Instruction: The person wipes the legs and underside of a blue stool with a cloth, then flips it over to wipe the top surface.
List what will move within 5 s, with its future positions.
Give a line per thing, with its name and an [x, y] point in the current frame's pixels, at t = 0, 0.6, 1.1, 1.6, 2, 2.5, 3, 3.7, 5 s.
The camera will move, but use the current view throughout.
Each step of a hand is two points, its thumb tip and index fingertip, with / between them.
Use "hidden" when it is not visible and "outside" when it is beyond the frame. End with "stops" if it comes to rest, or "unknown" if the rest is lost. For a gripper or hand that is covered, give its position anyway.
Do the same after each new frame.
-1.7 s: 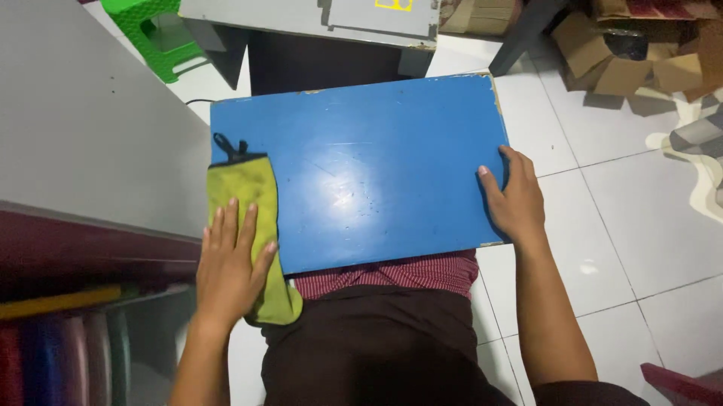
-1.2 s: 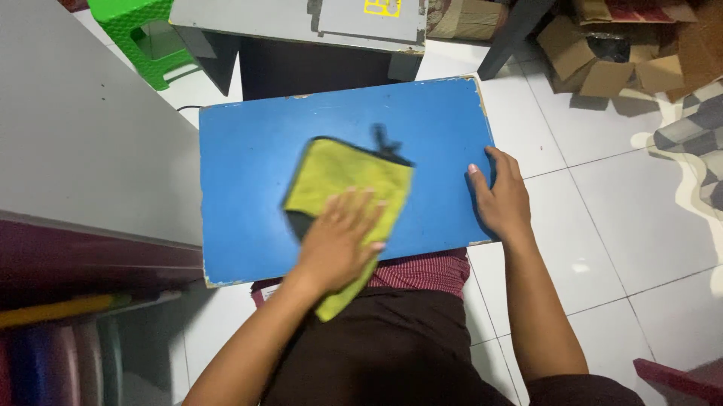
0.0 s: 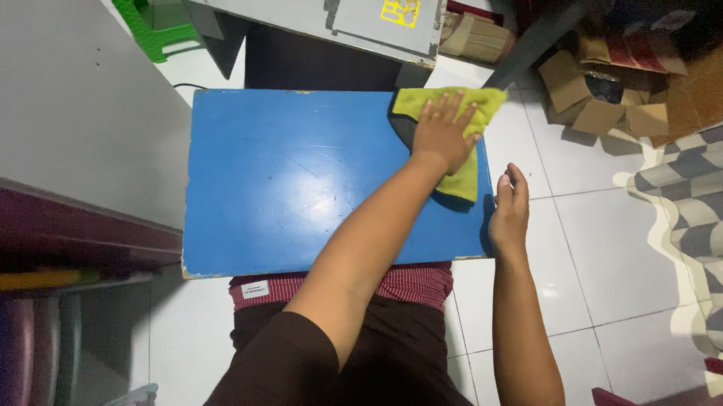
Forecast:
yellow-green cloth with black trim: [447, 135] [250, 120] [226, 179] [317, 206] [462, 207] [467, 166] [461, 128] [246, 127] [461, 213]
left hand: [478, 135]/[474, 101] [288, 116]/[265, 79] [264, 187]/[238, 147] [354, 238]/[349, 190] [493, 241]/[495, 196] [508, 184]/[503, 145] [493, 123]/[491, 88] [273, 113]/[257, 82] [485, 252]/[486, 206]
right hand: [507, 178]/[510, 163] [500, 180]/[509, 165] [492, 177]/[503, 165] [508, 176]/[496, 170] [540, 178]/[521, 163] [544, 182]/[537, 166] [526, 180]/[526, 165] [504, 182]/[514, 164] [552, 187]/[528, 167]

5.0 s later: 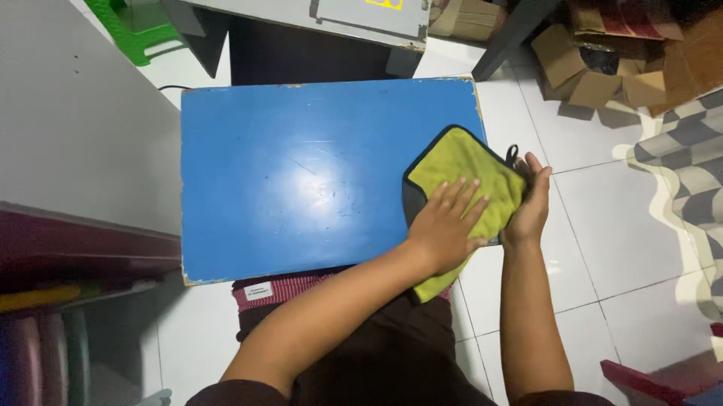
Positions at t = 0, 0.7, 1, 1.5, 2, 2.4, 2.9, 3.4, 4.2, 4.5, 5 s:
yellow-green cloth with black trim: [461, 203] [450, 126] [438, 114] [337, 122] [232, 186] [305, 217] [471, 203] [482, 198] [458, 119] [397, 122] [252, 175]
left hand: [487, 241]/[485, 195] [490, 132]/[473, 95] [463, 100]/[453, 69] [359, 110]/[350, 78] [249, 195]/[228, 160] [330, 247]/[323, 203] [498, 239]/[489, 188] [513, 227]/[498, 178] [486, 113]/[477, 83] [402, 109]/[398, 76] [248, 179]/[227, 143]
right hand: [551, 172]/[526, 153] [540, 173]/[530, 158] [538, 172]/[527, 159] [527, 176]/[520, 161] [528, 173]/[520, 158] [540, 173]/[521, 160] [568, 181]/[520, 164] [582, 191]/[529, 166] [562, 183]/[544, 167] [560, 183]/[547, 164] [539, 177]/[534, 161]

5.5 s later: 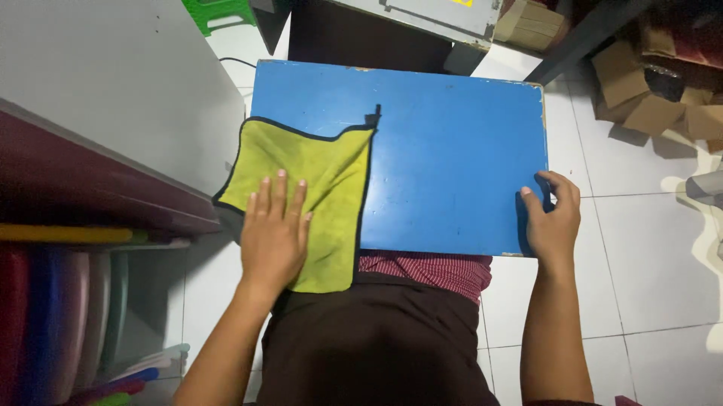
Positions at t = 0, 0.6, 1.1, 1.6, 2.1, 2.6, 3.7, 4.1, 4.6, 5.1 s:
yellow-green cloth with black trim: [303, 201] [437, 213] [430, 206] [343, 161] [466, 129] [487, 150] [293, 162] [314, 122] [390, 209] [473, 171]
left hand: [312, 213]/[303, 179] [424, 224]/[438, 193] [317, 167]/[315, 147] [248, 152]/[252, 143] [276, 167]/[271, 154] [281, 170]/[274, 157] [233, 151]/[218, 130] [236, 153]/[229, 131] [225, 159]/[235, 144] [274, 164]/[272, 154]
right hand: [526, 191]/[540, 173] [508, 206]/[515, 192] [375, 240]/[375, 182] [283, 177]/[268, 143] [425, 103]/[429, 73] [435, 153]/[462, 116] [247, 169]/[241, 139] [285, 100]/[283, 65] [360, 224]/[361, 181] [447, 133]/[489, 97]

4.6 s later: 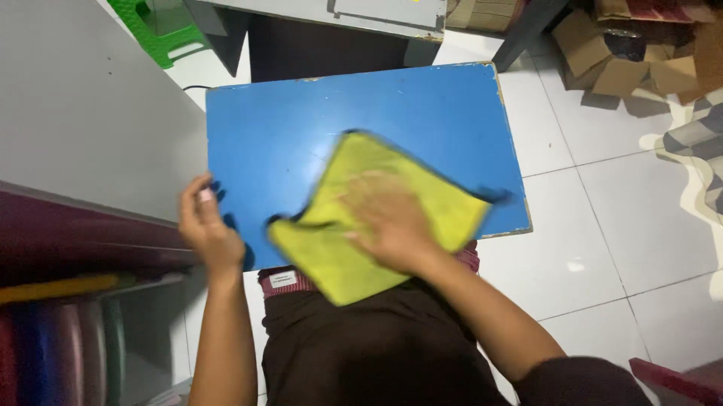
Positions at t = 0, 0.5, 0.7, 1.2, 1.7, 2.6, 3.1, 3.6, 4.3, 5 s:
yellow-green cloth with black trim: [375, 217] [452, 166] [420, 136] [298, 184] [452, 186] [455, 200] [455, 200] [427, 189] [279, 148] [423, 197]
left hand: [200, 193]/[209, 176] [252, 190]/[249, 180] [246, 191]/[244, 180] [215, 191]/[216, 177] [258, 193]/[252, 183] [269, 196]/[261, 184] [268, 199]/[261, 187] [230, 186]/[229, 175] [208, 194]/[207, 176] [204, 196]/[218, 177]
right hand: [347, 235]/[343, 193] [420, 133]/[455, 92] [374, 110]/[402, 68] [241, 211]/[230, 168] [420, 173]/[431, 134] [527, 236]/[552, 187] unknown

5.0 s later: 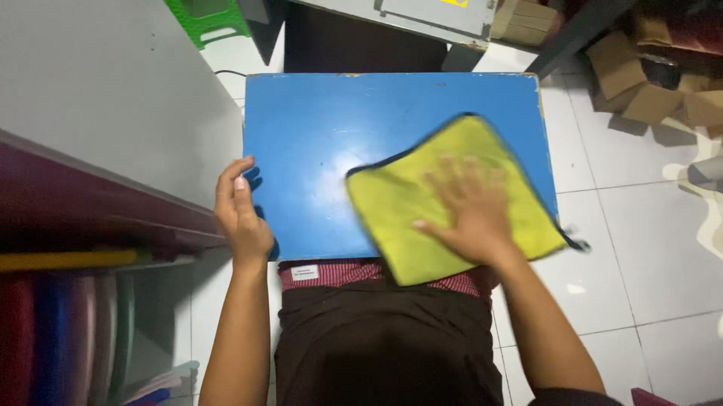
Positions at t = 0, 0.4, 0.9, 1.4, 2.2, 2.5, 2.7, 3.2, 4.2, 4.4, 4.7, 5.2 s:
yellow-green cloth with black trim: [452, 203] [491, 178] [353, 133] [379, 204] [422, 125] [321, 136] [317, 199] [449, 209] [313, 180] [432, 135] [503, 156] [494, 217]
left hand: [236, 180]/[251, 162] [241, 179]/[257, 162] [239, 180]/[253, 164] [228, 187]/[242, 170] [221, 176]/[240, 165] [209, 182]/[225, 171] [195, 181]/[217, 171] [232, 175]/[245, 168] [201, 184]/[218, 169] [217, 185]/[221, 172] [228, 186]/[228, 173] [228, 186]/[231, 173]
right hand: [414, 227]/[425, 171] [456, 161]/[497, 117] [310, 118]/[326, 75] [345, 229]/[347, 179] [384, 94]/[405, 58] [268, 136]/[278, 88] [264, 221]/[251, 179] [412, 216]/[434, 171] [281, 218]/[269, 167] [383, 129]/[398, 86] [481, 152]/[515, 115] [460, 216]/[488, 171]

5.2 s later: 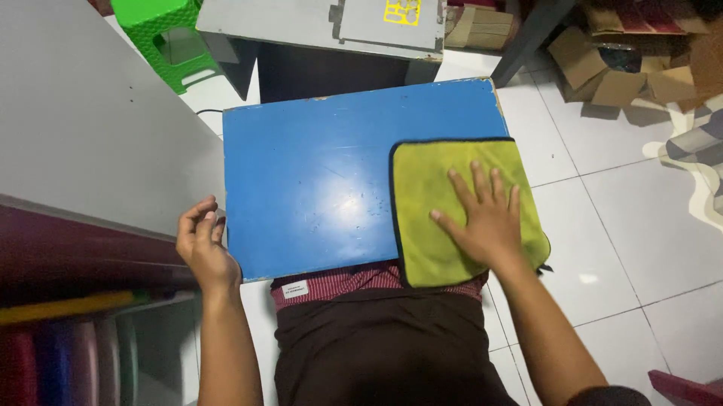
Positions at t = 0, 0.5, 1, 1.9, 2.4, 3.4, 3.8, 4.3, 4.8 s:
yellow-green cloth with black trim: [465, 212] [457, 131] [277, 184] [459, 191] [296, 218] [462, 179] [403, 215] [268, 171] [289, 207]
left hand: [208, 216]/[210, 204] [211, 214]/[215, 203] [184, 221]/[194, 208] [211, 217]/[213, 208] [197, 219]/[207, 210] [216, 219]/[216, 211] [201, 219]/[209, 211] [194, 218]/[191, 201] [175, 242]/[177, 221]
right hand: [433, 216]/[453, 170] [419, 103]/[435, 75] [222, 212]/[209, 178] [432, 197]/[456, 153] [250, 252]/[235, 213] [437, 180]/[451, 142] [356, 247]/[350, 205] [220, 192]/[213, 157] [239, 249]/[228, 207]

